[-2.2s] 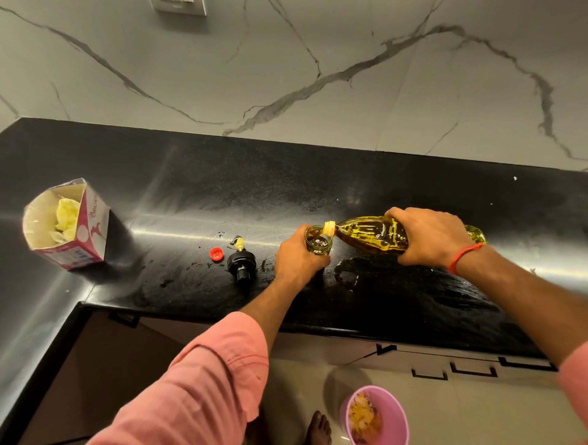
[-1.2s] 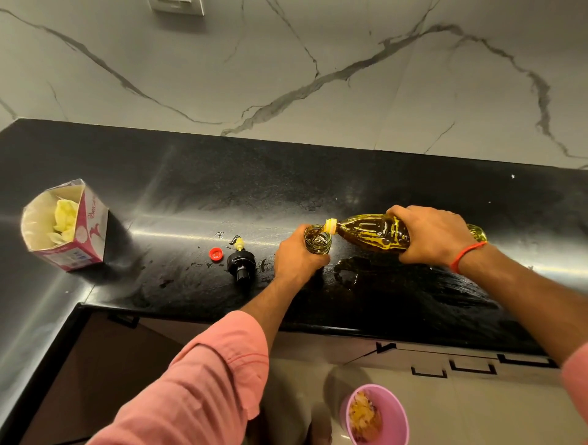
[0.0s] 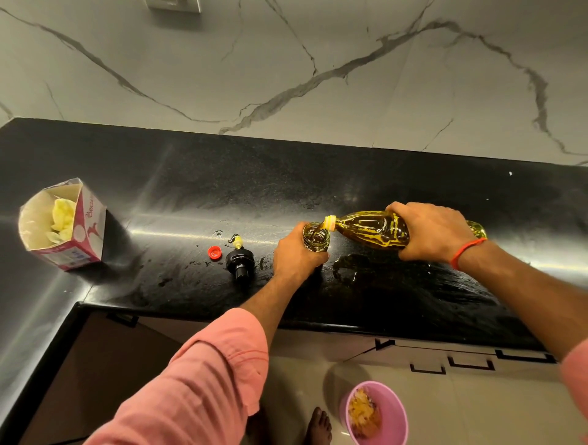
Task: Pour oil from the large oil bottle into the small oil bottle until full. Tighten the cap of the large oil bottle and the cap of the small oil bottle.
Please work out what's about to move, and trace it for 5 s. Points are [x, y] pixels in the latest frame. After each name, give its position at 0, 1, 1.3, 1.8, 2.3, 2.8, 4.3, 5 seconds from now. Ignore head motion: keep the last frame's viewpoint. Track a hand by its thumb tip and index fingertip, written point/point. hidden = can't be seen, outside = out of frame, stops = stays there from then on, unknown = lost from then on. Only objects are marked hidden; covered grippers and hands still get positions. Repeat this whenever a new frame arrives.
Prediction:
large plastic oil bottle: [404, 230] [400, 234] [398, 234] [395, 235] [380, 232] [392, 210] [386, 236] [387, 237]
left hand: [330, 254]/[316, 230] [330, 255]/[317, 231] [329, 255]/[316, 230] [330, 255]/[316, 230] [330, 255]/[315, 231] [330, 256]/[316, 231] [294, 242]/[284, 203] [219, 256]/[218, 237]
right hand: [390, 256]/[384, 214] [387, 259]/[380, 217] [386, 259]/[379, 217] [384, 259]/[378, 216] [373, 257]/[372, 212] [366, 228]/[389, 197] [359, 249]/[387, 227] [358, 249]/[387, 227]

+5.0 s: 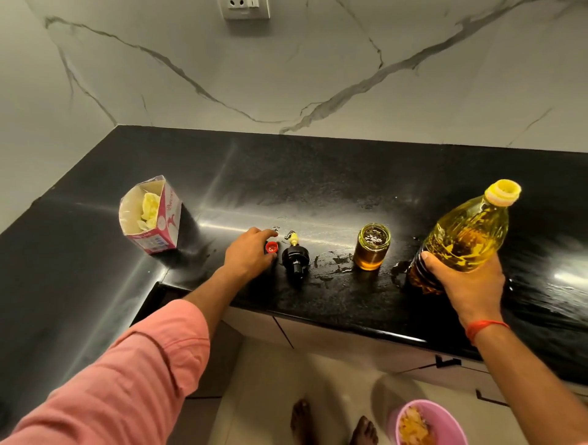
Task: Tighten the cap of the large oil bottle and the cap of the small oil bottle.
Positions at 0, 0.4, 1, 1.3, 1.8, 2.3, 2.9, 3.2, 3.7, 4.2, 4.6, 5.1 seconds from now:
red bottle cap: [272, 247] [268, 236] [446, 155] [515, 175] [516, 184] [520, 187] [518, 187] [517, 184] [521, 186] [517, 183] [522, 188] [498, 188]
left hand: [275, 252]/[276, 233] [272, 242]/[271, 236] [441, 173]/[443, 136] [506, 193]/[510, 149] [500, 200]/[519, 166] [559, 197]/[529, 152] [523, 195]/[517, 176] [537, 199]/[504, 173] [546, 188]/[506, 168] [547, 190]/[501, 170] [536, 185]/[510, 171] [300, 238]/[294, 233]

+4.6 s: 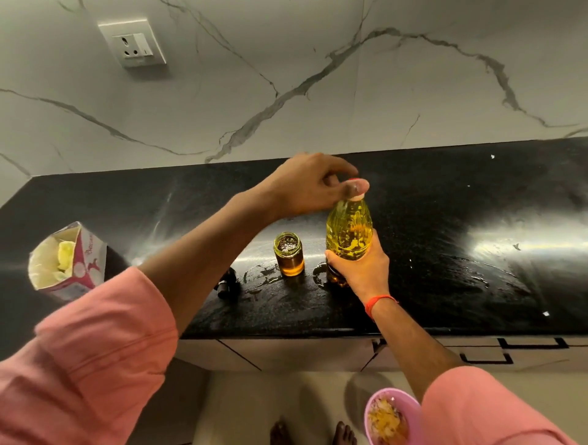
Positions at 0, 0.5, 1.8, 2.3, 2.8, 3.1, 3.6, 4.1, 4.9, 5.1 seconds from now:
small glass oil bottle: [289, 254] [289, 254] [287, 252] [286, 249] [286, 251] [267, 256] [263, 259] stops
black dispenser cap with brush: [228, 283] [228, 283] [212, 260] [251, 218] [278, 228] [266, 238] [260, 247] [257, 252] [258, 246] [255, 246]
left hand: [366, 182]/[358, 172] [215, 258]/[212, 255] [228, 266]/[213, 243] [260, 230]/[265, 212] [282, 244]/[279, 227] [268, 253]/[267, 232] [257, 264]/[264, 239] [249, 254]/[282, 241] [253, 261]/[269, 228] [256, 242]/[254, 226]
right hand: [326, 254]/[351, 230] [324, 255]/[351, 228] [267, 271]/[300, 240] [270, 261]/[290, 239] [269, 262]/[287, 241] [251, 268]/[267, 247] [245, 271]/[259, 249] stops

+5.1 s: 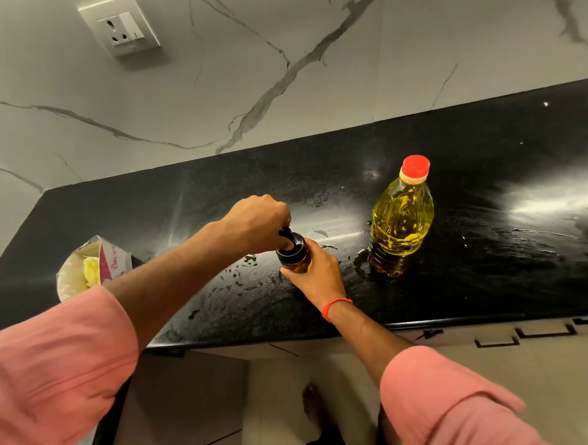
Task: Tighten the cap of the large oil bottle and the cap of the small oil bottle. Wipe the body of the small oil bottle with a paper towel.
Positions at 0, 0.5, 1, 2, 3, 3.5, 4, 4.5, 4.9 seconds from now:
left hand: [291, 240]/[285, 222] [285, 235]/[287, 227] [302, 255]/[280, 237] [304, 258]/[294, 244] [306, 261]/[281, 219] [309, 270]/[292, 243] [175, 276]/[170, 262] unknown
right hand: [281, 271]/[293, 246] [282, 271]/[293, 247] [282, 272]/[293, 250] [283, 273]/[294, 252] [287, 281]/[296, 242] [305, 290]/[314, 252] [291, 284]/[302, 247] unknown

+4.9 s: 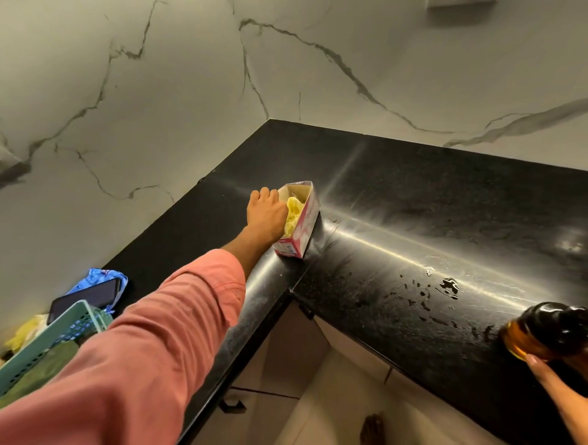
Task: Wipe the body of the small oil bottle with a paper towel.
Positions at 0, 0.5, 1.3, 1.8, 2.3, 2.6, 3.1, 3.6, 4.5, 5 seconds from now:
small glass oil bottle: hidden hidden [537, 346] [537, 346] [537, 346] [539, 340] [537, 335] [553, 316] outside outside
black dispenser cap with brush: hidden hidden [578, 332] [578, 332] [578, 332] [559, 322] [556, 320] [584, 294] outside outside
pale yellow paper towel: hidden hidden [301, 169] outside outside outside outside outside outside outside

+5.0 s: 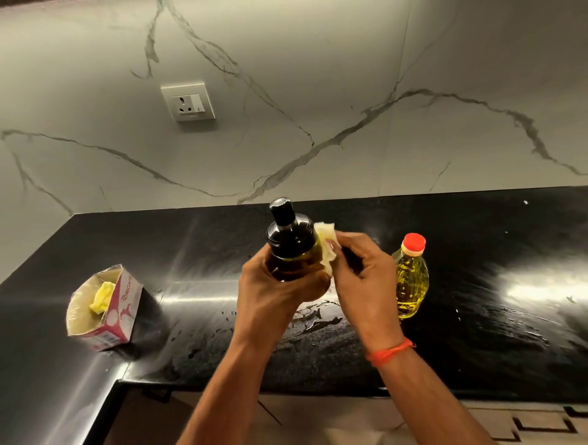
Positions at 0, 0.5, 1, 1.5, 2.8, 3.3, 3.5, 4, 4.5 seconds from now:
small glass oil bottle: [298, 261] [295, 254] [293, 250] [307, 255] [295, 275] [286, 286] [296, 282] [302, 290] [320, 304]
black dispenser cap with brush: [289, 230] [285, 217] [277, 207] [295, 212] [281, 238] [274, 238] [284, 218] [287, 232] [309, 260]
pale yellow paper towel: [326, 243] [326, 248] [326, 239] hidden [325, 234] [299, 258] [278, 253] [306, 250] [340, 246]
left hand: [326, 283]/[314, 255] [324, 276]/[312, 242] [325, 272]/[309, 232] [340, 281]/[324, 226] [329, 286]/[309, 245] [321, 296]/[311, 249] [319, 273]/[318, 260] [344, 292]/[324, 262] [347, 320]/[336, 271]
right hand: [329, 246]/[326, 232] [324, 252]/[317, 237] [329, 245]/[317, 227] [336, 242]/[287, 241] [325, 246]/[327, 228] [307, 270]/[304, 256] [287, 264]/[281, 249] [314, 271]/[306, 248] [350, 246]/[319, 236]

